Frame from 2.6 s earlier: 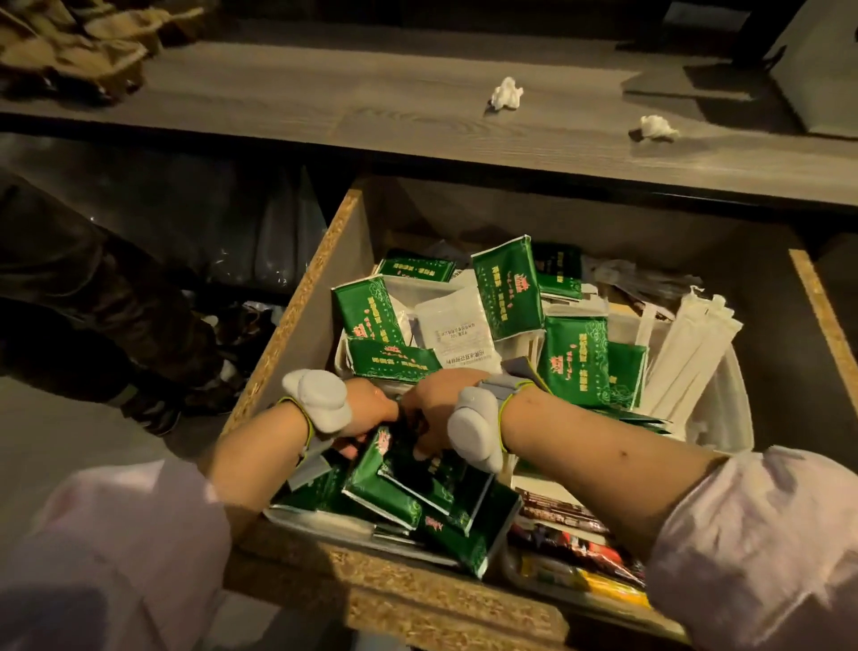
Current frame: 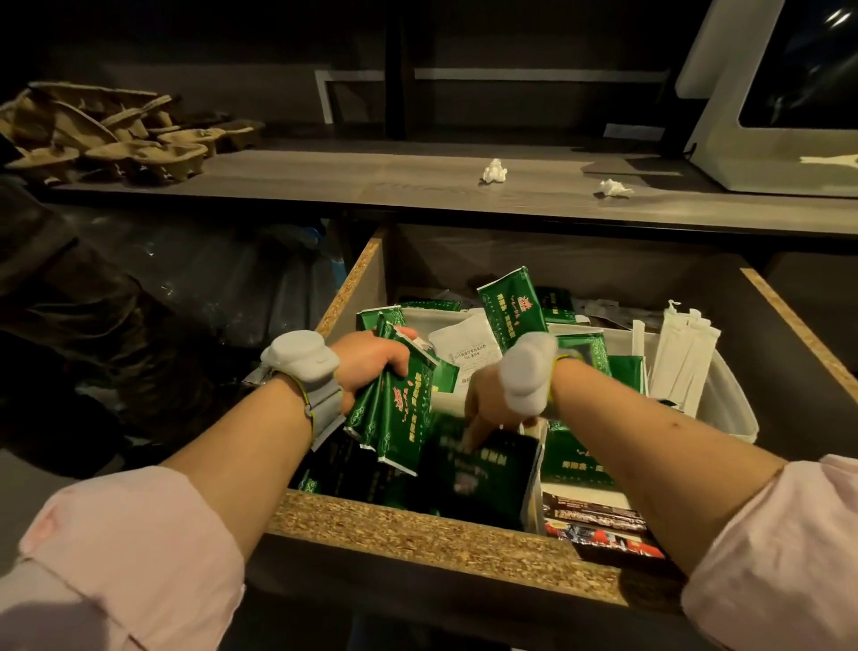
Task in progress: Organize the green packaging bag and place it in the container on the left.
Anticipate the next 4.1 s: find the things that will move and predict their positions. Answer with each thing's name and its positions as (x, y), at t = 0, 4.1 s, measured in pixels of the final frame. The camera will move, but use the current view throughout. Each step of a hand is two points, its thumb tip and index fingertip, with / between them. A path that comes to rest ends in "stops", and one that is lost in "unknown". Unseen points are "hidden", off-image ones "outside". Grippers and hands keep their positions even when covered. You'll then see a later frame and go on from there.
bunch of green packets: (395, 403) (397, 472)
left hand: (399, 371)/(425, 341) (413, 421)/(407, 398)
right hand: (460, 436)/(487, 427) (430, 426)/(450, 442)

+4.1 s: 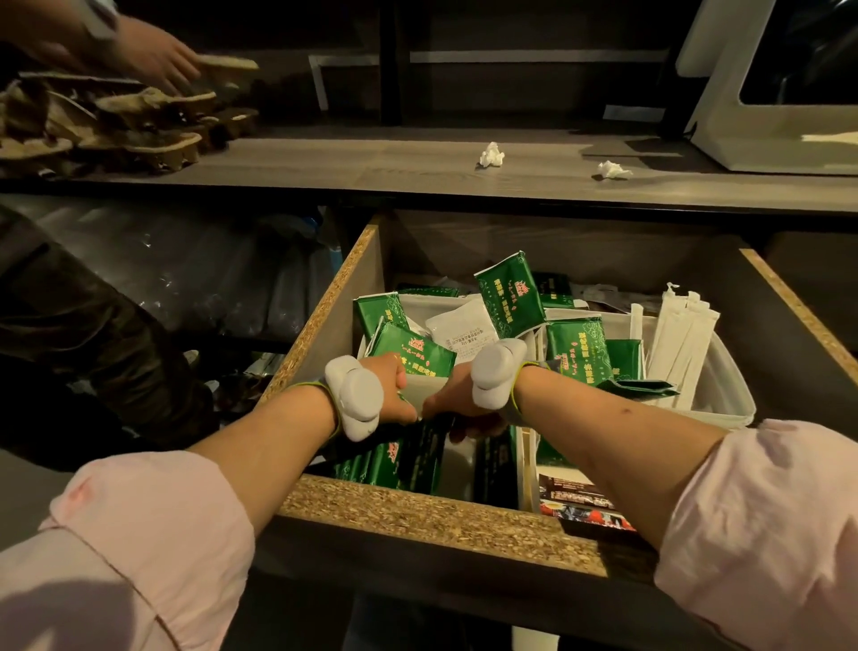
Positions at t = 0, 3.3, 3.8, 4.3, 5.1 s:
bunch of green packets: (395, 456) (414, 462) stops
green packet: (638, 389) (638, 389) (746, 327) (564, 313) (535, 352)
green packet: (556, 452) (556, 452) (556, 452) (556, 452) (572, 421)
left hand: (411, 406)/(404, 383) (432, 432)/(433, 444) (552, 355)/(552, 372) (528, 311)/(525, 307) (484, 330)/(504, 315)
right hand: (427, 410)/(448, 426) (442, 413)/(423, 408) (607, 404)/(606, 383) (573, 340)/(574, 353) (591, 402)/(585, 390)

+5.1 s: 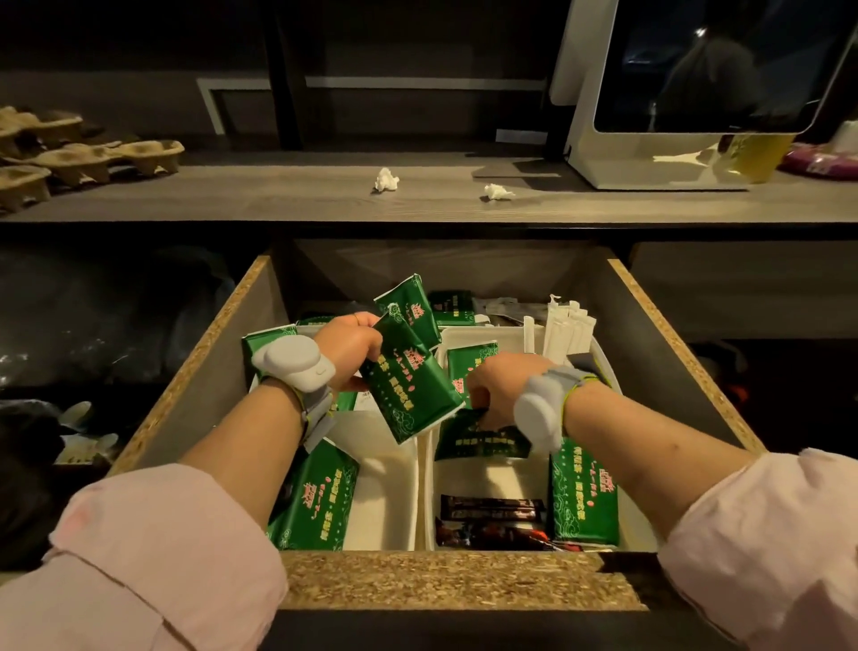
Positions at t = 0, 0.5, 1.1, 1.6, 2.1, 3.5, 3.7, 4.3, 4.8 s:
green packet: (409, 380) (431, 397) (415, 397) (383, 331) (403, 343) (339, 464) (346, 485) (292, 494) (292, 494)
green packet: (483, 432) (469, 437) (450, 426) (431, 348) (447, 376) (354, 471) (319, 493) stops
green packet: (585, 491) (585, 491) (494, 399) (437, 313) (430, 289) (370, 447) (367, 461) (359, 499) (359, 499)
green packet: (278, 387) (278, 387) (278, 387) (278, 387) (278, 387) (278, 387) (278, 387) (311, 387) (286, 380)
left hand: (372, 358)/(389, 342) (409, 365)/(428, 344) (392, 367)/(421, 343) (360, 317)/(389, 309) (364, 329)/(378, 304) (388, 421)/(385, 427) (395, 432)/(375, 464) (316, 391)/(327, 398) (265, 361)/(262, 333)
right hand: (482, 417)/(478, 405) (473, 390)/(473, 404) (503, 361)/(488, 371) (427, 358)/(416, 327) (445, 293)/(415, 334) (358, 428)/(366, 446) (359, 461)/(370, 461) (364, 446)/(351, 459) (324, 383)/(327, 374)

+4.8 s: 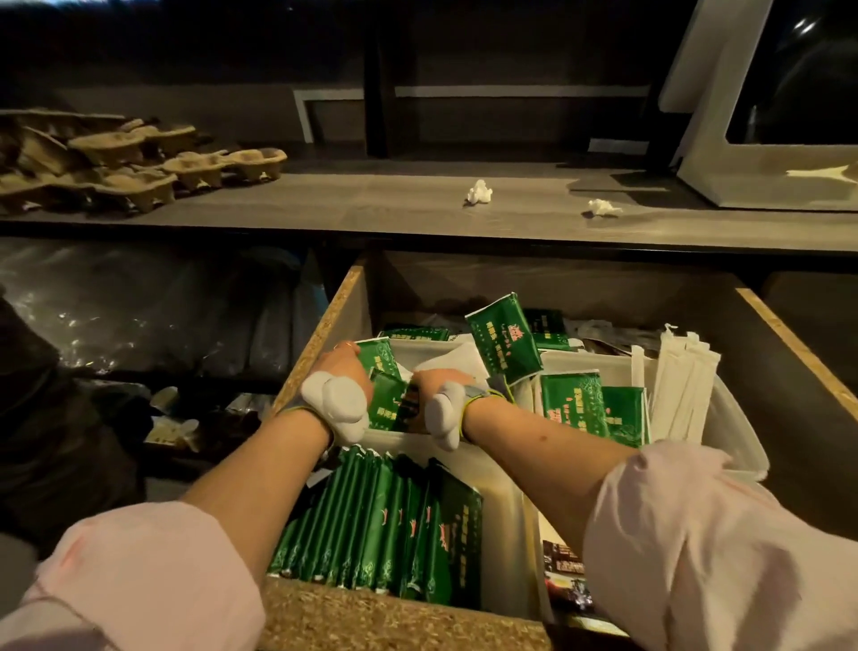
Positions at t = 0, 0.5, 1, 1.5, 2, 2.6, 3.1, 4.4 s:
green packet: (386, 400) (407, 347) (402, 360) (404, 376) (445, 386) (456, 393) (463, 402) (459, 401)
green packet: (377, 360) (379, 375) (387, 347) (390, 335) (435, 379) (447, 391) (453, 401) (449, 403)
green packet: (504, 338) (504, 338) (504, 338) (504, 338) (505, 342) (467, 391) (472, 403) (464, 402)
green packet: (572, 403) (572, 403) (572, 403) (572, 403) (572, 403) (572, 403) (579, 413) (506, 396)
green packet: (623, 413) (623, 413) (623, 413) (623, 413) (623, 413) (623, 413) (619, 439) (547, 412)
left hand: (359, 376)/(355, 345) (363, 379)/(359, 375) (370, 351)/(373, 330) (431, 321)/(373, 307) (459, 347)/(449, 336) (477, 347)/(477, 356) (493, 357)/(483, 347) (495, 354)/(507, 368)
right hand: (413, 401)/(414, 391) (409, 369)/(421, 366) (385, 377)/(383, 360) (392, 380)/(382, 370) (515, 360)/(532, 359) (573, 357)/(573, 364) (573, 420)/(594, 405) (482, 369)/(551, 373)

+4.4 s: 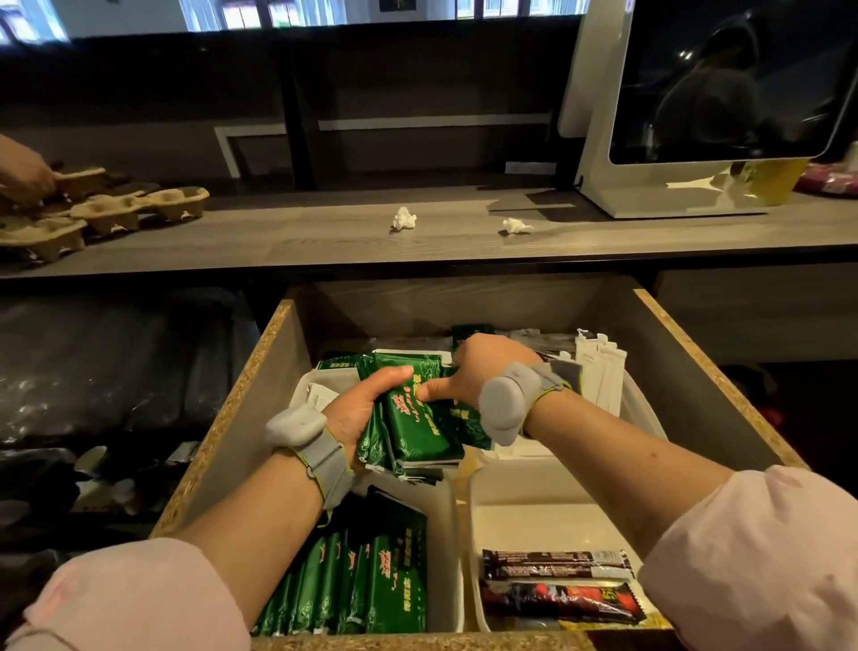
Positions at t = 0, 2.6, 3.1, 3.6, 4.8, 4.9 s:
green packet: (418, 413) (386, 568) hidden hidden hidden hidden
green packet: (472, 332) (472, 332) (472, 332) (472, 332) (341, 360) (324, 373)
left hand: (419, 373)/(434, 385) (368, 532)/(355, 530) (388, 477)/(377, 502) (420, 406)/(426, 415) (348, 334)/(366, 347) (332, 369)/(328, 377)
right hand: (410, 388)/(473, 385) (400, 475)/(420, 498) unknown

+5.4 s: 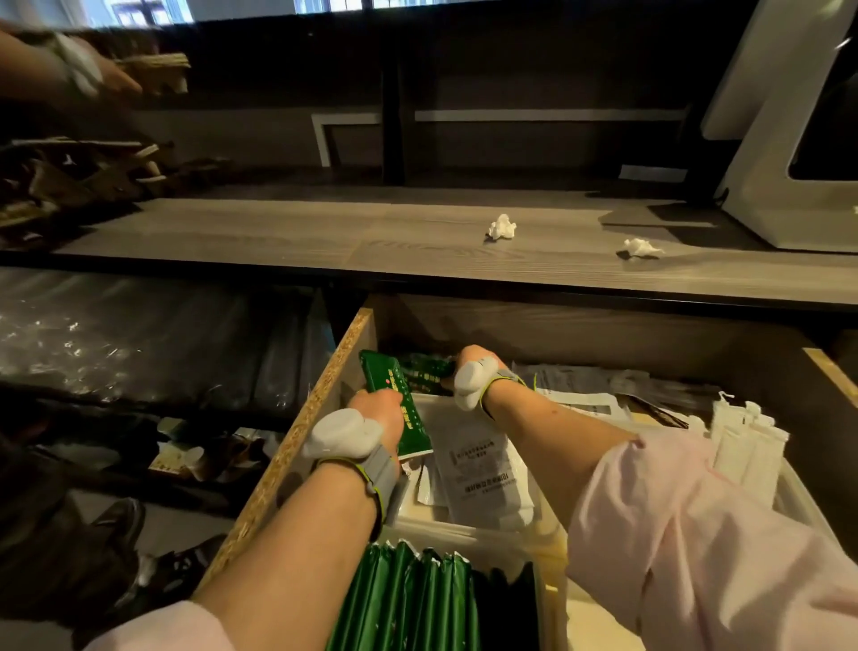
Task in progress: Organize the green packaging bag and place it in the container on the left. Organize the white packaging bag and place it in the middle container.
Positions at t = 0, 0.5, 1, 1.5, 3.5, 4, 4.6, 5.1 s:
green packet: (395, 403) (438, 408) (582, 479) (580, 601) hidden hidden hidden hidden
green packet: (429, 372) (451, 393) (584, 465) (583, 567) hidden hidden hidden hidden
white packet: (479, 470) (479, 470) (479, 470) (479, 470) (467, 471) (463, 393) (426, 443) (428, 462)
white packet: (387, 481) (387, 481) (387, 481) (387, 481) hidden (450, 388) (412, 451) (410, 450)
white packet: hidden hidden hidden hidden hidden (493, 490) (475, 488) (483, 417)
left hand: (401, 407)/(381, 397) (469, 367)/(455, 385) (549, 487)/(561, 497) outside/(468, 620) unknown
right hand: (452, 389)/(458, 394) (480, 423)/(485, 455) (528, 415)/(528, 444) (515, 509)/(510, 523) (478, 437)/(477, 424) (476, 381)/(490, 405) (483, 433)/(497, 432) (508, 408)/(509, 397)

